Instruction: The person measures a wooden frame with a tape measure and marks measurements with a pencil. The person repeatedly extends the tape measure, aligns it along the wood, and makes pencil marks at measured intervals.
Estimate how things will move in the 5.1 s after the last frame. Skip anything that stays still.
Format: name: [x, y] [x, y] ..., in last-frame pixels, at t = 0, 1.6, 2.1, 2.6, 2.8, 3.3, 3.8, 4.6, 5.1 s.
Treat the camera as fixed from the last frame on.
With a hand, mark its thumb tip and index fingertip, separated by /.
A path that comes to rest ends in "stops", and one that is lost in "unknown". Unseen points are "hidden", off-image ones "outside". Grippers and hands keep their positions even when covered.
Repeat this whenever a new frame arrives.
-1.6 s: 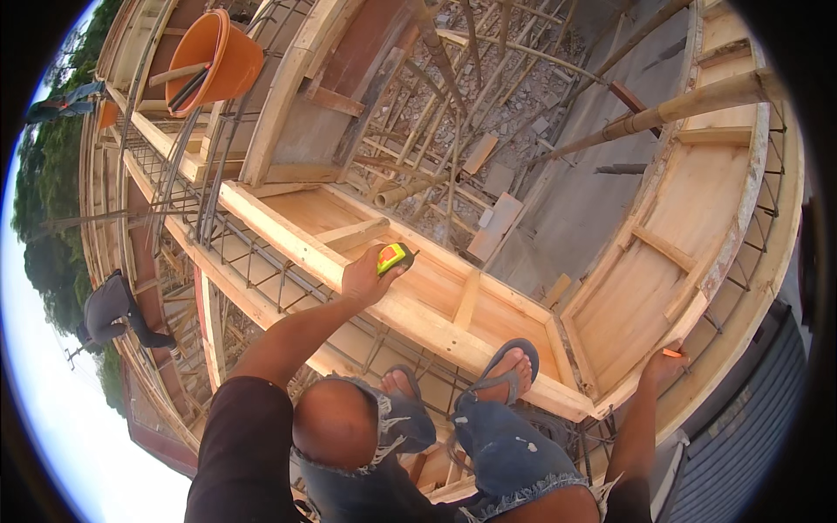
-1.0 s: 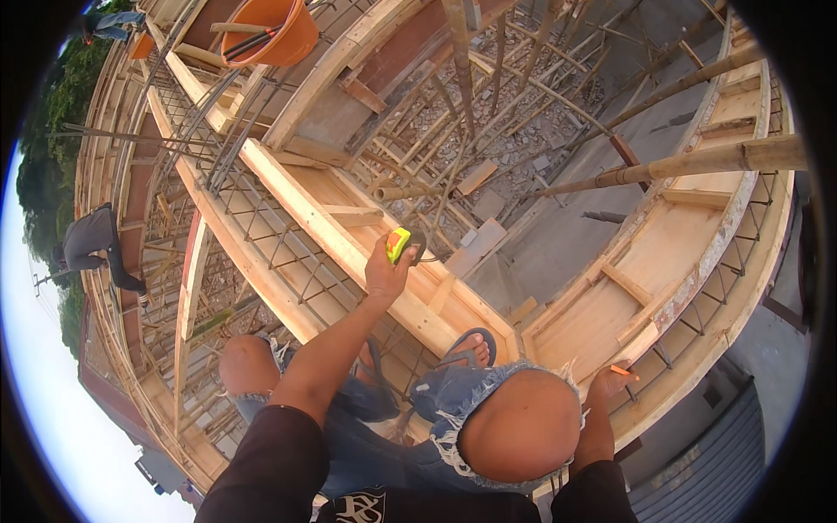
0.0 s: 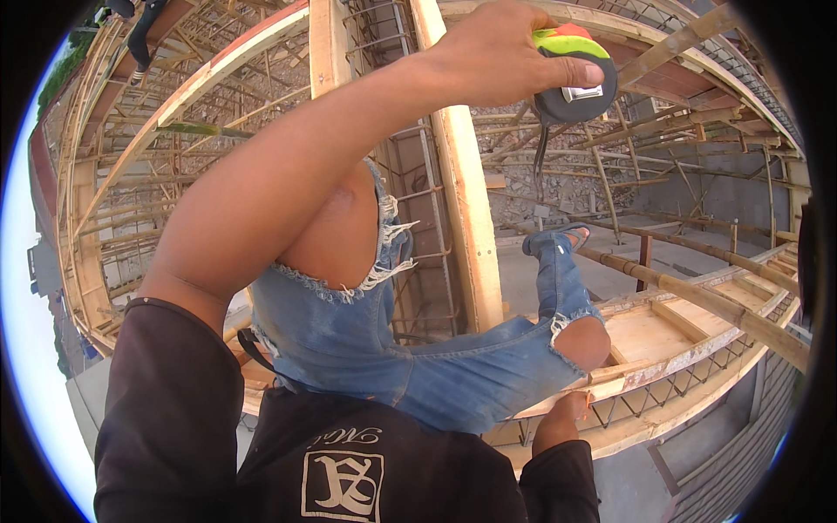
yellow-green and black tape measure: [573, 75] hidden hidden [479, 275] [495, 256] [495, 271] [496, 273] [490, 270] [495, 261]
orange carpenter's pencil: hidden [587, 398] [584, 397] [574, 401] stops
left hand: [602, 67]/[584, 59] [499, 332]/[483, 298] [483, 331]/[477, 300] [470, 303]/[474, 249] [485, 285]/[490, 232] [486, 303]/[490, 249] [488, 302]/[494, 248] [480, 300]/[487, 244] [485, 296]/[497, 233]

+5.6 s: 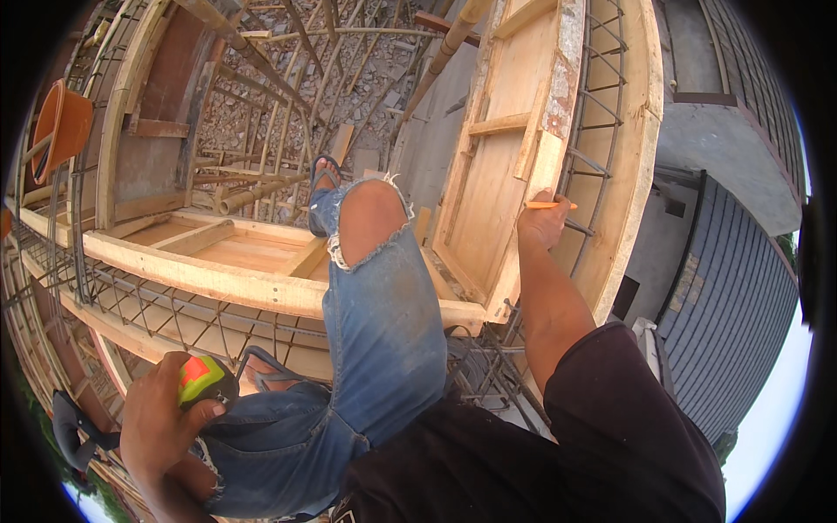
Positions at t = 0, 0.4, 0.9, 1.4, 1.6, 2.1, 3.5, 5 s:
yellow-green and black tape measure: [207, 383] [207, 379] [206, 380] [205, 380] [206, 380] [205, 380] [143, 144] [204, 309]
orange carpenter's pencil: [549, 205] [548, 204] [549, 205] [548, 205] [549, 205] [550, 204] [531, 197] [232, 214]
left hand: [226, 413]/[185, 364] [225, 411]/[185, 360] [224, 409]/[183, 359] [223, 409]/[183, 360] [222, 409]/[183, 360] [222, 411]/[182, 361] [144, 182]/[124, 79] [197, 286]/[211, 293]
right hand: [547, 191]/[555, 202] [546, 191]/[556, 201] [547, 191]/[556, 201] [547, 191]/[555, 202] [547, 191]/[555, 202] [546, 189]/[556, 201] [526, 186]/[538, 191] [242, 224]/[249, 217]

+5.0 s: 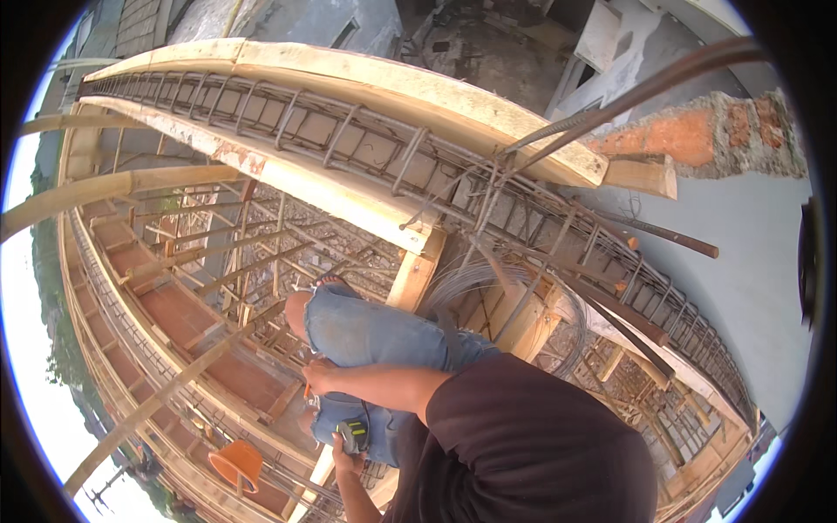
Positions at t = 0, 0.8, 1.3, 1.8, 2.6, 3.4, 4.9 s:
yellow-green and black tape measure: [352, 437] [364, 399] [357, 403] [369, 406] [358, 433] [332, 425] [358, 462]
orange carpenter's pencil: [307, 388] [341, 311] [339, 306] [354, 337] [330, 391] [320, 400] [343, 444]
left hand: [331, 431]/[350, 426] [346, 409]/[368, 389] [344, 414]/[366, 391] [355, 413]/[373, 397] [335, 438]/[348, 426] [334, 429]/[332, 423] [345, 460]/[348, 446]
right hand: [316, 386]/[317, 378] [341, 320]/[343, 314] [344, 315]/[345, 309] [353, 350]/[353, 339] [338, 387]/[335, 381] [316, 418]/[318, 410] [356, 458]/[339, 451]

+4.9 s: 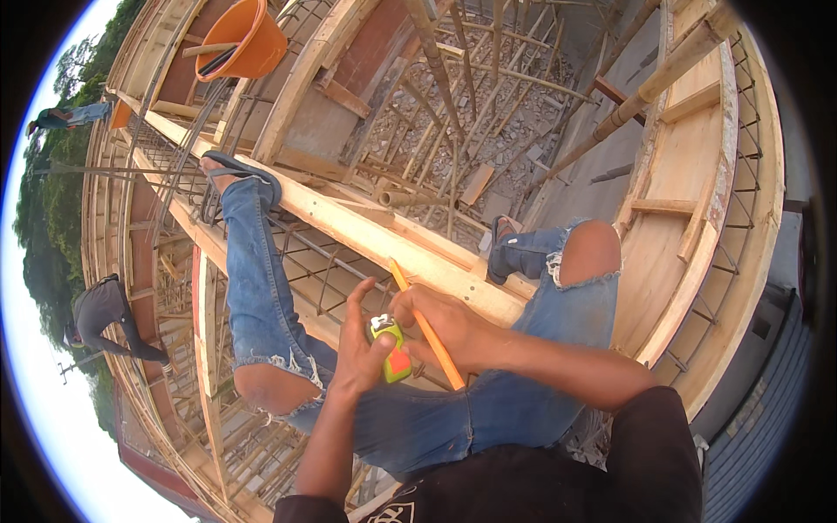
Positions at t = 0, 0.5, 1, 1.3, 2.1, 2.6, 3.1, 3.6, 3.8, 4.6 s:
yellow-green and black tape measure: [390, 349] [431, 358] [436, 294] [450, 228] [290, 237] [294, 233] [293, 235] [292, 229] [294, 227] [313, 251]
orange carpenter's pencil: [426, 327] [472, 338] [510, 222] [487, 170] [369, 213] [380, 220] [405, 213] [393, 212] [388, 213] [341, 226]
left hand: [396, 337]/[374, 290] [442, 381]/[441, 370] [415, 264]/[435, 279] [417, 188]/[442, 205] [279, 209]/[294, 215] [282, 206]/[296, 213] [278, 207]/[292, 216] [280, 205]/[294, 216] [285, 192]/[298, 202] [307, 216]/[324, 228]
right hand: [405, 351]/[407, 320] [464, 346]/[460, 327] [490, 222]/[483, 228] [446, 159]/[445, 173] [352, 219]/[351, 230] [358, 228]/[354, 234] [381, 222]/[381, 230] [378, 219]/[376, 226] [372, 222]/[371, 228] [354, 235]/[355, 243]

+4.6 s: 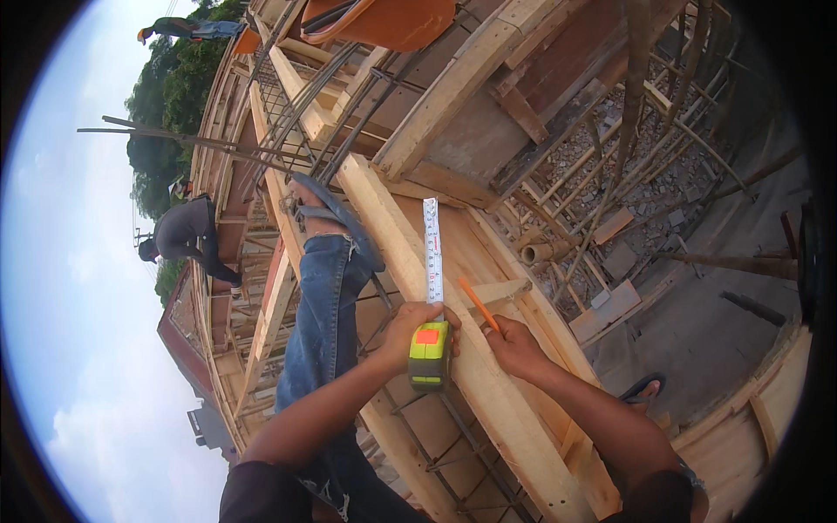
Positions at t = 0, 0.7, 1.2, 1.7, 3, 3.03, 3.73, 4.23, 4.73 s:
yellow-green and black tape measure: [429, 354] [495, 316] [488, 330] [535, 461] [534, 426] [536, 428] [561, 395] [594, 430] [611, 411]
orange carpenter's pencil: [480, 307] [595, 337] [581, 346] [560, 346] [544, 382] [545, 383] [575, 342] [599, 378] [611, 369]
left hand: [439, 302]/[456, 325] [483, 279]/[496, 288] [467, 288]/[485, 301] [535, 425]/[549, 431] [420, 362]/[443, 345] [411, 359]/[435, 341] [457, 362]/[458, 332] [583, 456]/[583, 432] [557, 337]/[567, 315]
right hand: [490, 332]/[487, 335] [584, 362]/[581, 377] [565, 366]/[567, 377] [543, 376]/[547, 381] [515, 446]/[523, 404] [517, 445]/[525, 404] [544, 400]/[555, 379] [584, 415]/[599, 414] [598, 402]/[596, 405]

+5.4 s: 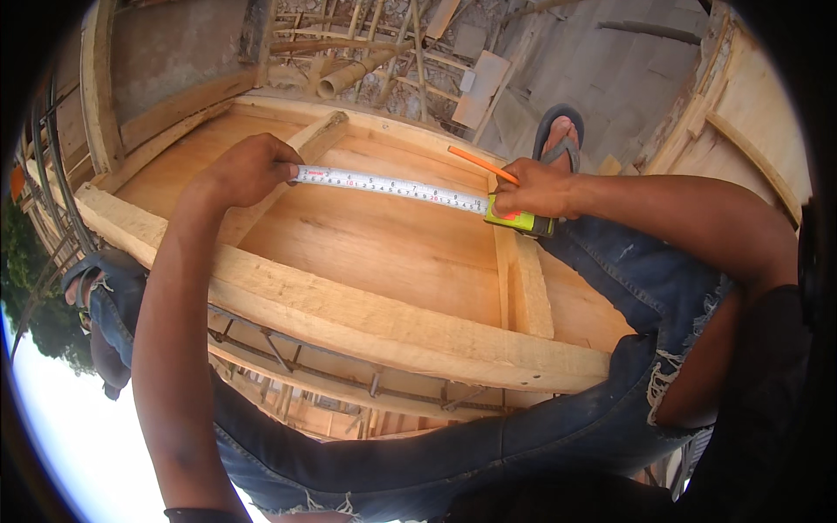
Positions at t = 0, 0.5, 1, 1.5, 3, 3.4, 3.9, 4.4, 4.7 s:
yellow-green and black tape measure: [519, 216] [485, 224] [470, 266] [474, 288] [461, 308] [457, 305] hidden hidden hidden
orange carpenter's pencil: [483, 165] [449, 171] [430, 211] [431, 243] [406, 260] [406, 262] [458, 212] [470, 208] [476, 205]
left hand: [295, 172]/[296, 174] [302, 192]/[305, 186] [291, 206]/[297, 199] [278, 219]/[288, 211] [260, 211]/[257, 215] [257, 216]/[260, 223] [287, 183]/[290, 177] [304, 176]/[310, 165] [294, 184]/[302, 172]
right hand: [493, 213]/[499, 206] [454, 236]/[473, 217] [439, 280]/[462, 254] [448, 300]/[471, 273] [438, 320]/[465, 291] [443, 323]/[479, 289] [481, 276]/[489, 256] [504, 255]/[495, 236] [478, 272]/[479, 250]

